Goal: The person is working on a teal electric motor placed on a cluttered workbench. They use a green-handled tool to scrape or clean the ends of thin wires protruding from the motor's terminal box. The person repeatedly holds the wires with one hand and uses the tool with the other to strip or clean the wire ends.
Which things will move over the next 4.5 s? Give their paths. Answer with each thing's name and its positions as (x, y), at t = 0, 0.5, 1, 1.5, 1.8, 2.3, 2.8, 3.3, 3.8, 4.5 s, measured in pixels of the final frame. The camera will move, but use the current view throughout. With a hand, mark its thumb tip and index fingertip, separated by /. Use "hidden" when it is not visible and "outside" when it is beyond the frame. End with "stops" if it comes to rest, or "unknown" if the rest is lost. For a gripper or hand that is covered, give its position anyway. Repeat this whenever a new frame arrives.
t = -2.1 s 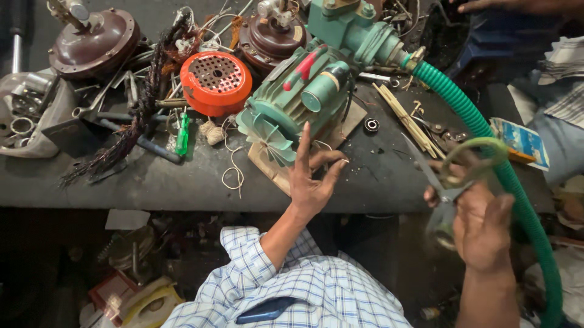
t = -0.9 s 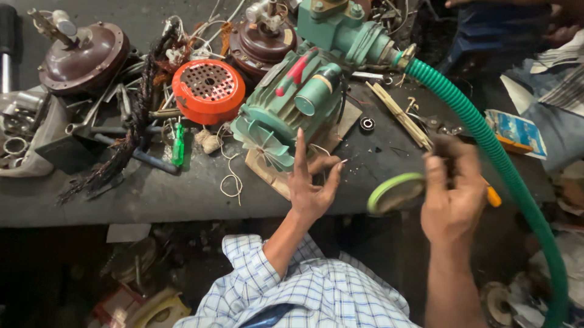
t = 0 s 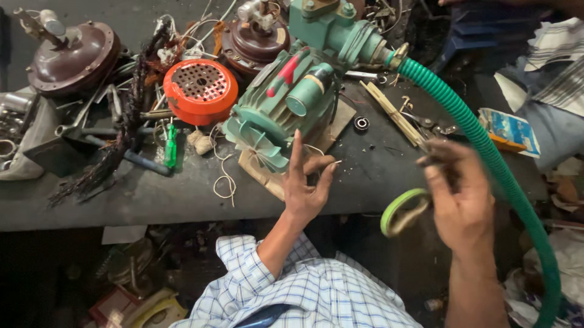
green-handled scissors: (436, 187) (403, 146) (368, 160) (395, 154) (362, 161) (397, 167) (388, 183) (429, 193) (368, 197) (388, 197)
right hand: (427, 169)/(433, 144) (382, 154)/(395, 118) (340, 178)/(356, 129) (365, 171)/(388, 121) (344, 176)/(356, 134) (360, 177)/(422, 131) (349, 201)/(409, 149) (487, 186)/(422, 158) (351, 183)/(347, 161) (384, 172)/(383, 149)

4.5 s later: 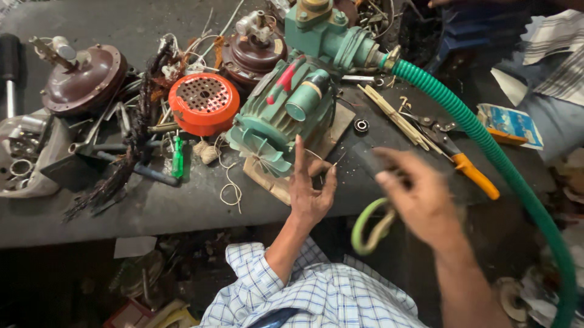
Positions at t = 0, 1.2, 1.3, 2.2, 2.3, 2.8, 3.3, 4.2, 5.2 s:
green-handled scissors: (391, 196) (408, 142) (387, 137) (395, 159) (373, 160) (446, 169) (370, 172) (409, 178) (389, 182)
right hand: (385, 171)/(383, 149) (386, 155)/(397, 122) (365, 154)/(386, 114) (374, 175)/(390, 129) (360, 172)/(369, 135) (408, 183)/(469, 152) (339, 173)/(396, 133) (392, 181)/(381, 162) (367, 178)/(360, 160)

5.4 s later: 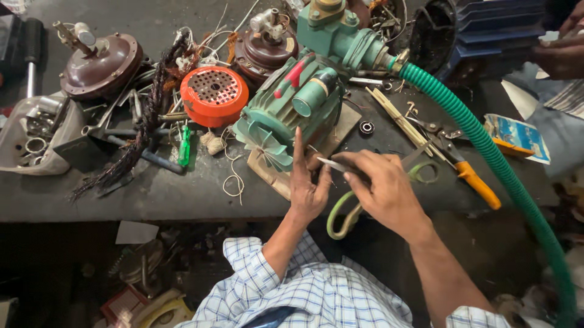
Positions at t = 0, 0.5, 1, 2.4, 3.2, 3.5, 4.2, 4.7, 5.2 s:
green-handled scissors: (372, 180) (398, 191) (365, 197) (371, 167) (434, 206) (421, 193) (370, 178) (384, 156) (420, 149)
thin white motor lead wires: (319, 155) (321, 154) (321, 157) (322, 156) (328, 160) (333, 163) (332, 169) (331, 164) (331, 157)
left hand: (328, 166)/(293, 129) (330, 166)/(295, 133) (331, 169)/(298, 133) (335, 170)/(301, 136) (333, 180)/(326, 138) (332, 181)/(337, 140) (337, 181)/(325, 134) (341, 169)/(319, 131) (337, 168)/(314, 129)
right hand: (346, 177)/(340, 160) (384, 171)/(385, 152) (351, 178)/(349, 161) (350, 183)/(363, 127) (402, 207)/(469, 168) (398, 197)/(468, 156) (347, 183)/(398, 137) (357, 168)/(418, 115) (377, 162)/(456, 99)

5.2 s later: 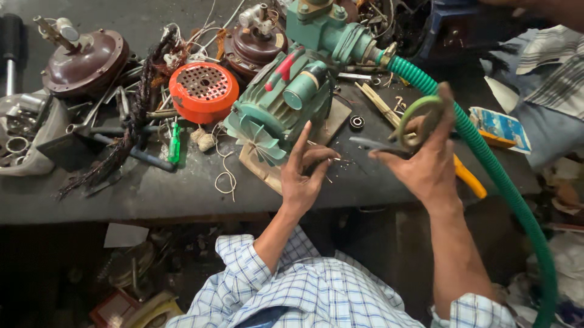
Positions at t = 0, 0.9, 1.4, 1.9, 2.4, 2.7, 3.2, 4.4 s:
green-handled scissors: (411, 138) (411, 187) (360, 151) (377, 148) (440, 177) (424, 188) (359, 189) (372, 191)
left hand: (329, 160)/(307, 121) (328, 160)/(297, 119) (332, 160)/(296, 118) (330, 159)/(297, 117) (328, 161)/(291, 120) stops
right hand: (369, 153)/(445, 88) (359, 196)/(391, 168) (345, 166)/(355, 122) (352, 166)/(372, 115) (400, 195)/(435, 164) (453, 184)/(413, 164) (348, 174)/(343, 155) (370, 163)/(370, 144)

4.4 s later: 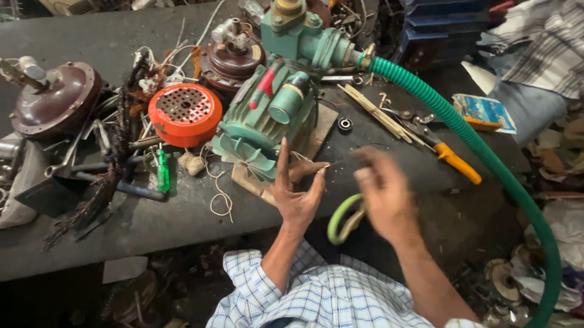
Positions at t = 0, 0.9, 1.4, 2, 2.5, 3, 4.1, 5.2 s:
green-handled scissors: (370, 196) (370, 149) (370, 182) (349, 163) (357, 155) (423, 165) (359, 178) (364, 184)
right hand: (363, 168)/(360, 150) (345, 164)/(371, 119) (349, 196)/(346, 151) (339, 182)/(336, 139) (333, 176)/(355, 125) (388, 190)/(434, 138) (339, 176)/(330, 161) (364, 159)/(360, 142)

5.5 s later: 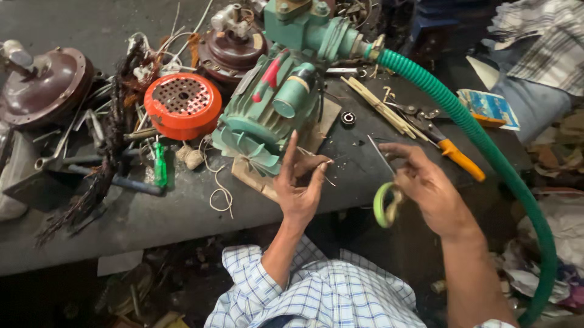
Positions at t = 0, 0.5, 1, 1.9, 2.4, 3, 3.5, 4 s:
green-handled scissors: (399, 185) (367, 150) (385, 185) (426, 151) (403, 172) (378, 160) (381, 177) (400, 176)
right hand: (399, 176)/(387, 151) (342, 164)/(381, 121) (353, 205)/(387, 146) (394, 189)/(431, 134) (377, 181)/(365, 165) (347, 170)/(334, 159) (353, 179)/(340, 158) (383, 162)/(379, 144)

